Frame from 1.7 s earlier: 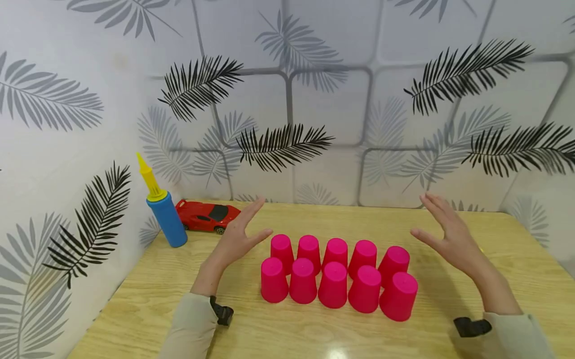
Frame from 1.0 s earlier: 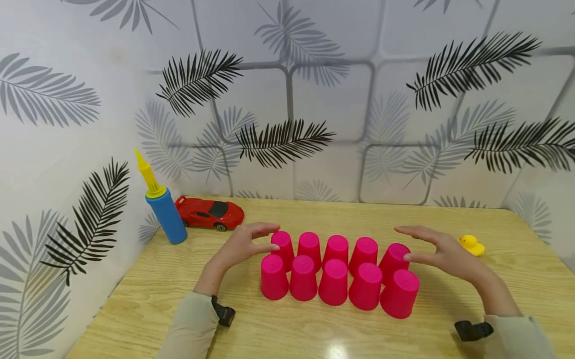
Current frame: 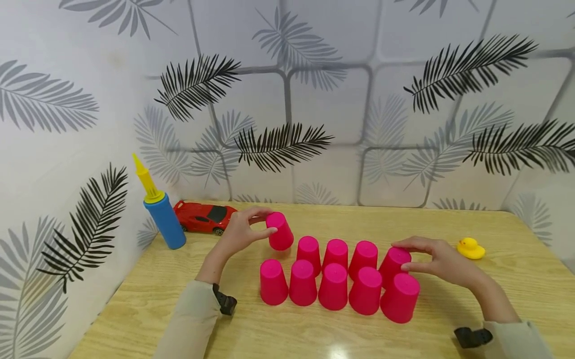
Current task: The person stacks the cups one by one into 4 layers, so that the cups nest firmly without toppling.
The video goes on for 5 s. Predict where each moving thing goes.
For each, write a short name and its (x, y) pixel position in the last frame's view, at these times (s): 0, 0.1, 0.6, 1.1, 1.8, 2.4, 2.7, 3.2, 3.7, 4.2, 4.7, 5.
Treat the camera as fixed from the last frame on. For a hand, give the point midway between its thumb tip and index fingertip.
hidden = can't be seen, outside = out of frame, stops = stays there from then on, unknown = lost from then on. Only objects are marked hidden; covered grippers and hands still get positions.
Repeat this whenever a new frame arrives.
pink plastic cup: (279, 231) (281, 227) (298, 223) (306, 225) (312, 223) stops
pink plastic cup: (394, 264) (394, 264) (395, 265) (395, 265) (396, 265) (396, 264) (401, 253) (377, 226) (349, 224) (337, 224) (332, 223) (331, 222)
left hand: (278, 218) (278, 214) (291, 213) (300, 216) (312, 212) (310, 207) (295, 201) (275, 238) (274, 261) stops
right hand: (389, 251) (390, 251) (390, 251) (391, 251) (392, 251) (394, 251) (402, 241) (385, 223) (358, 218) (344, 216) (334, 213) (332, 212)

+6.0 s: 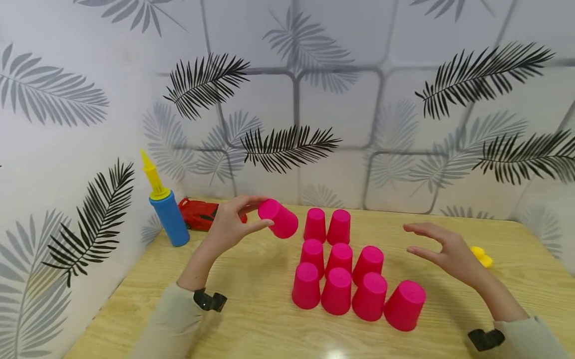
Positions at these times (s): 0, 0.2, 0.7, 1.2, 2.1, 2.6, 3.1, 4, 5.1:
pink plastic cup: (279, 218) (300, 205) (343, 200) (363, 213) (365, 233) stops
pink plastic cup: (404, 305) (404, 305) (404, 305) (406, 306) (406, 306) (407, 305) (406, 305) (418, 242) (391, 234)
left hand: (273, 209) (293, 197) (337, 193) (360, 204) (367, 223) (367, 220) (365, 211) (307, 222) (311, 244)
right hand: (399, 235) (403, 247) (403, 279) (403, 286) (403, 286) (404, 285) (404, 286) (419, 237) (387, 222)

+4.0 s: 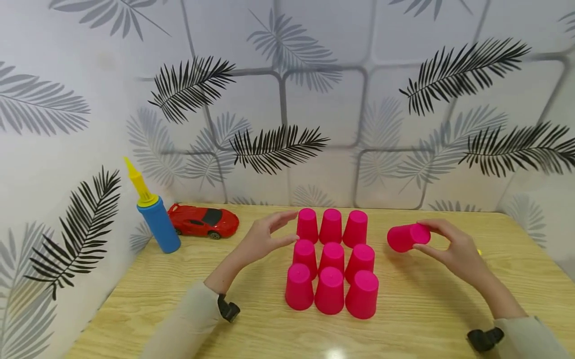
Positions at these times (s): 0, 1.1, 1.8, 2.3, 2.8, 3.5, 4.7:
pink plastic cup: (408, 237) (381, 230) stops
pink plastic cup: (305, 255) (305, 255) (304, 255) (287, 229) (303, 197) (317, 199) (319, 199)
pink plastic cup: (362, 294) (362, 294) (362, 294) (362, 294) (362, 294) (362, 294) (389, 291)
left hand: (298, 221) (303, 243) (302, 243) (285, 215) (295, 188) (312, 189) (305, 189)
right hand: (409, 232) (378, 218) (383, 216) (388, 231) (373, 261) (360, 276) (388, 274)

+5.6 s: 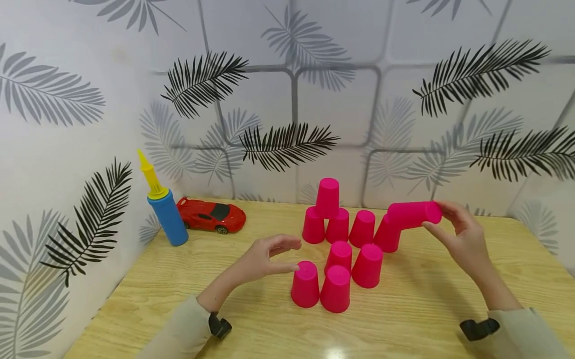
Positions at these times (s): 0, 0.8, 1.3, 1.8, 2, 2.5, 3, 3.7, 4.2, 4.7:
pink plastic cup: (414, 214) (388, 201) stops
pink plastic cup: (305, 284) (305, 283) (305, 284) (305, 284) (300, 279) (300, 207) (356, 178) (360, 197) stops
left hand: (300, 249) (304, 264) (305, 266) (304, 265) (300, 258) (292, 196) (349, 172) (362, 190) (359, 190) (355, 187)
right hand: (420, 212) (389, 192) (380, 190) (391, 188) (406, 195) (401, 230) (372, 247) (371, 253) stops

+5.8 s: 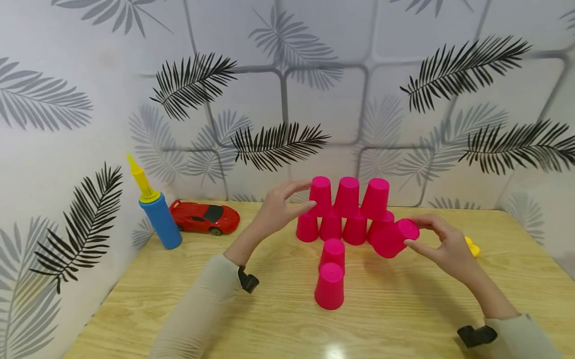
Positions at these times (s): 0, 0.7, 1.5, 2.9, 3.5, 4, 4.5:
pink plastic cup: (395, 238) (401, 175) (371, 165) stops
pink plastic cup: (329, 286) (329, 286) (329, 285) (324, 288) (293, 220) (308, 170) (326, 164)
left hand: (313, 192) (324, 255) (327, 268) (323, 269) (288, 207) (296, 164) (319, 157)
right hand: (400, 229) (411, 171) (375, 154) (381, 147) (384, 184) (350, 223) (331, 243)

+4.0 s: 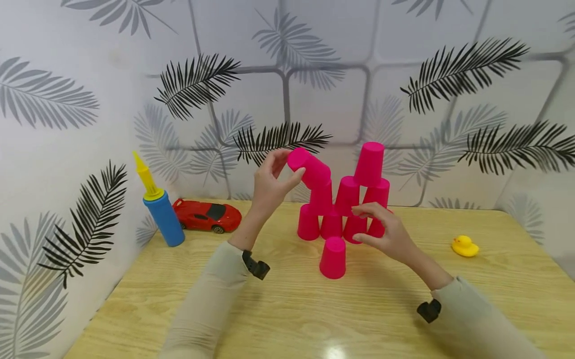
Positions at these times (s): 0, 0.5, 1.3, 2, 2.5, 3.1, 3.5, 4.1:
pink plastic cup: (309, 169) (328, 163) (334, 162) stops
pink plastic cup: (333, 257) (333, 256) (336, 255) (338, 254) (358, 229) (389, 160) (386, 125) (363, 122)
left hand: (298, 163) (320, 157) (333, 152) (326, 161) (309, 188) (308, 208) stops
right hand: (350, 221) (332, 241) unknown

